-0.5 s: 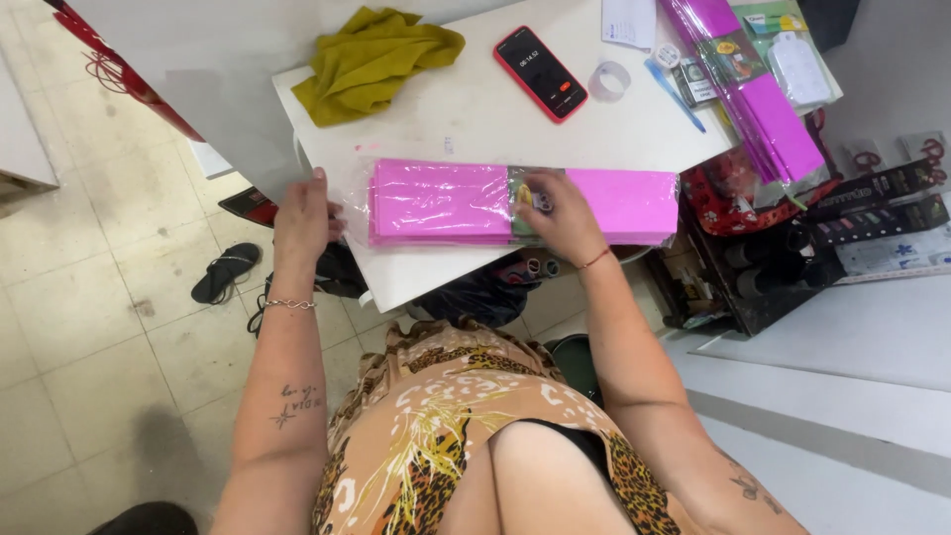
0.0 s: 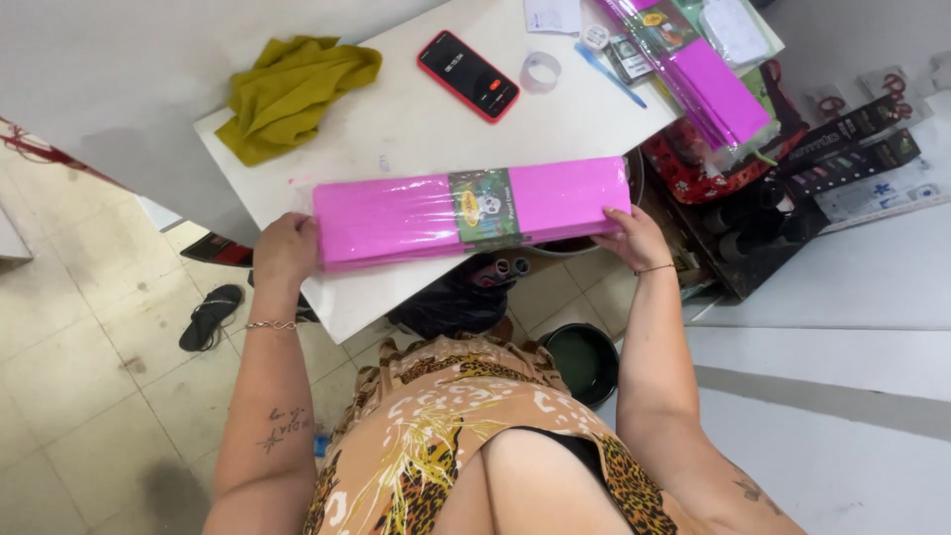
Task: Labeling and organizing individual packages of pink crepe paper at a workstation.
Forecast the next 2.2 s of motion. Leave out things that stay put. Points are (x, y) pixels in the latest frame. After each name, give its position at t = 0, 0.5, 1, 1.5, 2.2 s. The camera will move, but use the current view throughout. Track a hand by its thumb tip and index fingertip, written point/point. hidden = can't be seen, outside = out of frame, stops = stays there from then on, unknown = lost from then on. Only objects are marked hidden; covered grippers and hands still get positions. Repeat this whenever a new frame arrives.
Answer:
pink crepe paper package: (473, 213) (648, 84) (741, 27) (699, 14) (729, 7)
left hand: (316, 222)/(313, 226) (491, 45)/(512, 43) outside (691, 80)/(688, 42) (610, 149)/(603, 128)
right hand: (602, 205)/(607, 201) (772, 151)/(778, 148) (816, 148)/(821, 131) (751, 123)/(759, 127) (757, 133)/(767, 131)

